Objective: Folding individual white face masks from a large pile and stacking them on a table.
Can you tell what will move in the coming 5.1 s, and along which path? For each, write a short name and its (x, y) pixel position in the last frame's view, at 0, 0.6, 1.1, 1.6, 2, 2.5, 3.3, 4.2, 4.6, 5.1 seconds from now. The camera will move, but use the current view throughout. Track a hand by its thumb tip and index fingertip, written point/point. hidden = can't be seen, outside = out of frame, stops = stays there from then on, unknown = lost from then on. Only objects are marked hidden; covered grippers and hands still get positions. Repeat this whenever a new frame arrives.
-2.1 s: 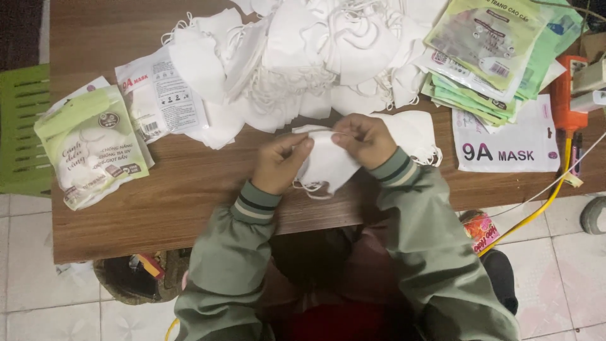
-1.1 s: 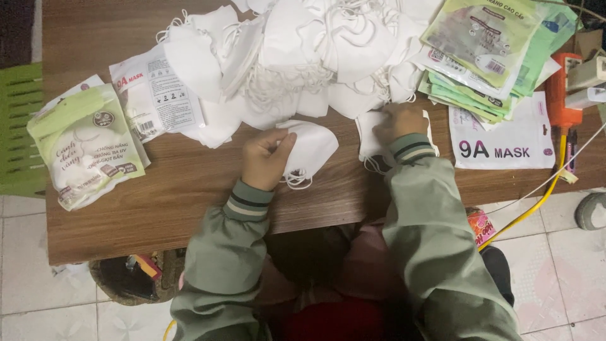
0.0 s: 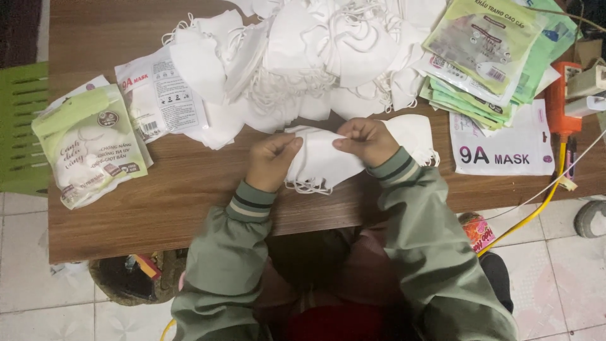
stack of folded white masks: (303, 156) (317, 162) (307, 149) (308, 149) (301, 145) (311, 158) (315, 163) (309, 152) stops
small pile of white masks: (413, 137) (413, 137) (413, 137) (413, 137) (413, 137) (413, 137) (413, 137) (393, 140) (381, 147) (375, 154)
white face mask: (412, 135) (412, 135) (382, 141) (378, 144) (355, 150) (323, 159) (322, 166) hidden hidden hidden
left hand: (300, 138)/(302, 135) (307, 142)/(307, 136) (288, 133)/(287, 129) (291, 135)/(290, 133) (289, 132)/(285, 129) (300, 137)/(301, 134) (295, 133)/(300, 136) (296, 136)/(288, 132) stops
right hand: (334, 142)/(336, 138) (325, 144)/(329, 139) (390, 127)/(393, 115) (389, 127)/(388, 122) (362, 131)/(365, 123) (329, 139)/(333, 136) (326, 140)/(328, 138) (395, 141)/(419, 110) (384, 138)/(405, 121) (381, 125)/(393, 119)

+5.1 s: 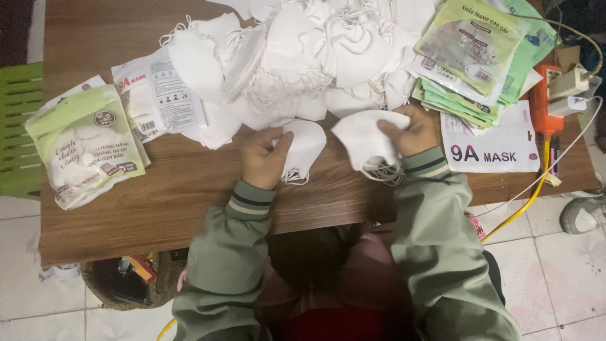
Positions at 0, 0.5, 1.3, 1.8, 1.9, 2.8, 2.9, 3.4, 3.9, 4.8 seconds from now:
stack of folded white masks: (303, 148) (296, 153) (299, 137) (289, 135) (291, 139) (317, 160) (323, 161) (324, 154) (316, 149) (310, 155)
small pile of white masks: (373, 147) (367, 132) stops
white face mask: (365, 135) (322, 140) (301, 134) hidden hidden hidden hidden hidden hidden hidden
white face mask: hidden hidden (361, 62) (349, 115) (336, 147) (320, 158) hidden hidden hidden hidden
white face mask: hidden hidden hidden hidden hidden (353, 49) (353, 49) (353, 49) (350, 65) (317, 149)
left hand: (291, 132)/(283, 130) (290, 128)/(287, 127) (280, 123)/(273, 122) (270, 123)/(267, 120) (277, 127)/(272, 124) (304, 139)/(304, 136) (306, 139)/(305, 135) (309, 134)/(306, 132) (296, 126)/(299, 124) (305, 133)/(302, 123)
right hand: (375, 125)/(386, 119) (329, 122)/(340, 122) (359, 85)/(358, 75) (365, 101)/(363, 96) (343, 126)/(340, 121) (329, 121)/(329, 117) (350, 98)/(352, 93) (355, 76)/(348, 69) (378, 49)/(374, 44) (316, 122)/(314, 121)

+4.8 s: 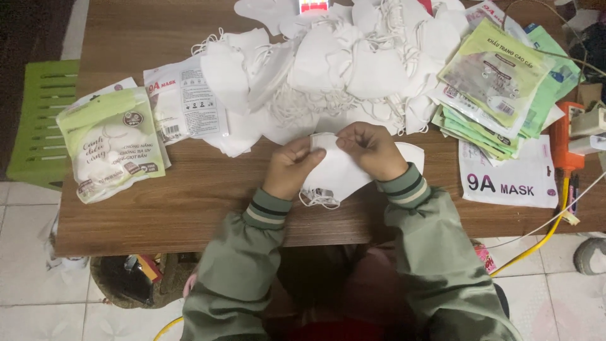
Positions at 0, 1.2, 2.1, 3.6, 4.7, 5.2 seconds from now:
white face mask: (376, 73) (376, 73) (375, 75) (379, 60) (329, 167) (329, 169)
left hand: (327, 151)/(324, 141) (307, 141)/(307, 134) (308, 143)/(307, 134) (309, 143)/(308, 134) (308, 143)/(312, 136) (319, 146)/(320, 139)
right hand: (338, 141)/(336, 139) (375, 101)/(373, 96) (376, 99)/(371, 94) (403, 74)/(396, 68) (337, 137)/(337, 130) (336, 140)/(333, 133)

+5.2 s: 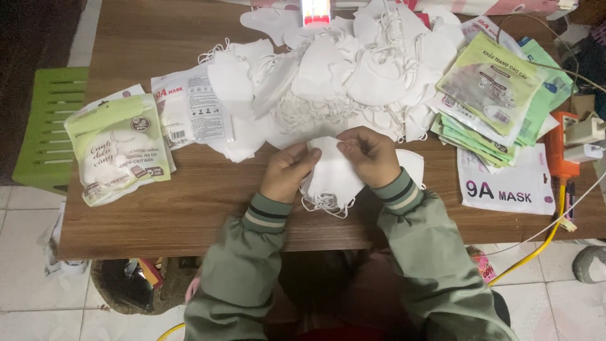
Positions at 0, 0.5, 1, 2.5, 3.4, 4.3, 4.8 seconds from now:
white face mask: (375, 81) (375, 81) (375, 80) (336, 171) hidden hidden hidden
white face mask: hidden hidden hidden (375, 80) (372, 78) (371, 77) (344, 169)
left hand: (323, 150)/(323, 144) (326, 163)/(319, 133) (316, 155)/(321, 145) (330, 161)/(330, 157) (333, 168)/(334, 164) (329, 162)/(328, 159) (323, 152)/(326, 161)
right hand: (338, 144)/(336, 138) (327, 159)/(330, 144) (374, 112)/(379, 99) (365, 116)/(364, 103) (377, 105)/(373, 96) (402, 87)/(395, 83) (359, 144)/(353, 144)

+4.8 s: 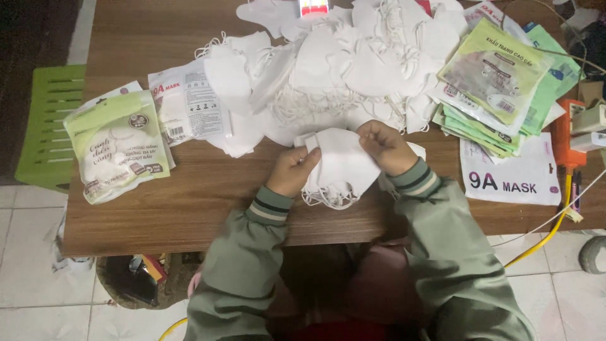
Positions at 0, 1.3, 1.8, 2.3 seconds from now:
white face mask: hidden (370, 67) (402, 119) (391, 166)
left hand: (323, 147)/(327, 156) (324, 161)/(327, 175) (328, 163)/(326, 178) (328, 157)/(318, 177)
right hand: (361, 138)/(354, 138) (377, 91)/(370, 80) (431, 105)/(425, 96) (398, 151)/(394, 140)

